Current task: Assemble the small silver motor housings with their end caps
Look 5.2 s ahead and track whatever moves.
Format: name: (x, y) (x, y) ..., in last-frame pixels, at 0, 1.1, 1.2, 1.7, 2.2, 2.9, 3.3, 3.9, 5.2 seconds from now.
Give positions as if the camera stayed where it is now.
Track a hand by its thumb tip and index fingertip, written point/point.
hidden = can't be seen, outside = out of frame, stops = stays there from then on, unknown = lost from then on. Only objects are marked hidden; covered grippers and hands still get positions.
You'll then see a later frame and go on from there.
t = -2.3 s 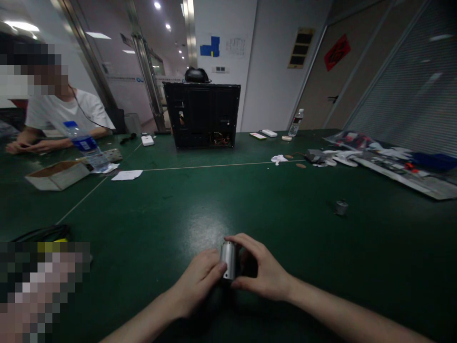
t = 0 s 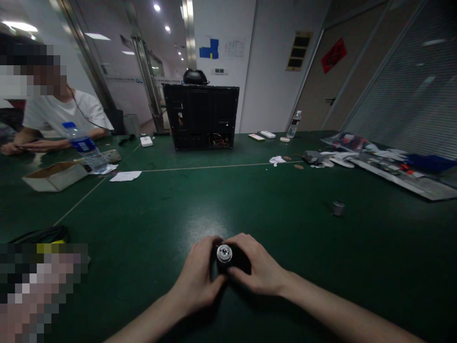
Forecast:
larger silver cylindrical motor housing: (224, 256) (358, 231) (364, 230) (369, 227) stops

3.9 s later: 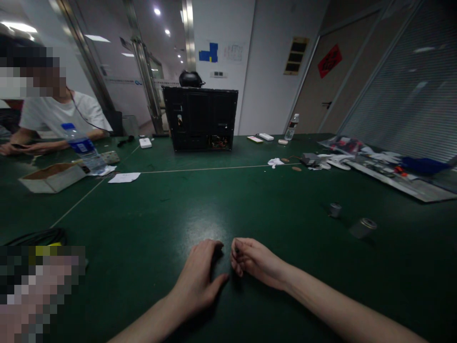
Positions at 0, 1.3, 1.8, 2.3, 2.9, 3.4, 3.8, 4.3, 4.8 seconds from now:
tiny silver end cap: hidden (231, 256) (231, 258) (255, 211) (325, 217) (368, 220) stops
right hand: (235, 240)/(235, 255) (233, 260)/(230, 254) (233, 265)/(231, 253) (260, 214)/(259, 211) unknown

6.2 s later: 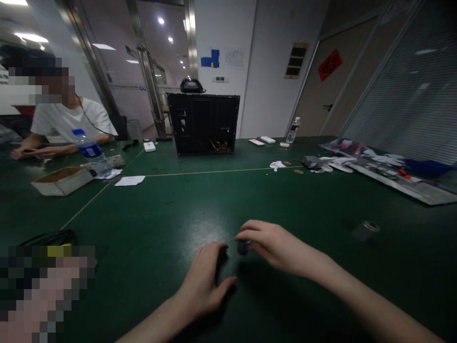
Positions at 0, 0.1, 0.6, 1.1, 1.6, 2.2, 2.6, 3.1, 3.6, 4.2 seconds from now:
smaller gray cylindrical motor housing: (242, 247) (225, 255) (224, 260) stops
left hand: (231, 279)/(230, 251) (232, 282)/(228, 248) (221, 279)/(230, 248) (227, 279)/(234, 248) (228, 274)/(231, 245) stops
right hand: (251, 246)/(235, 241) (238, 260)/(222, 256) (233, 276)/(213, 271) (234, 265)/(217, 262) (231, 257)/(233, 239) (232, 264)/(223, 245) (233, 267)/(224, 245) (232, 270)/(224, 247) (230, 271)/(223, 246) (230, 274)/(222, 247)

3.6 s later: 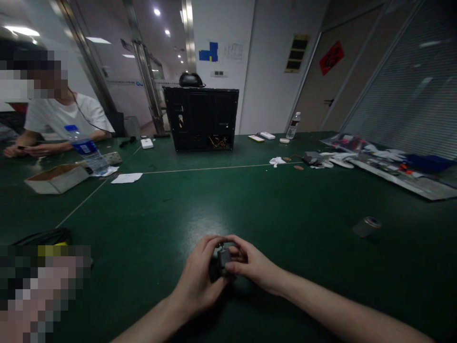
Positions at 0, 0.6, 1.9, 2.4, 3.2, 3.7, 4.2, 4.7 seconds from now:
right hand: (227, 270)/(221, 245) (227, 273)/(219, 245) (230, 255)/(220, 243) (229, 256)/(221, 246) (230, 252)/(223, 239) stops

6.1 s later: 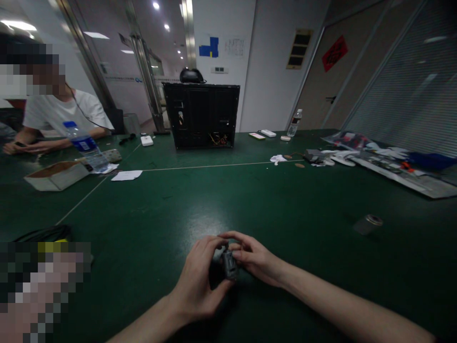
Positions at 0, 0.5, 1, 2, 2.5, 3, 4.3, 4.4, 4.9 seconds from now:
right hand: (234, 256)/(222, 239) (236, 262)/(221, 238) (234, 267)/(222, 239) stops

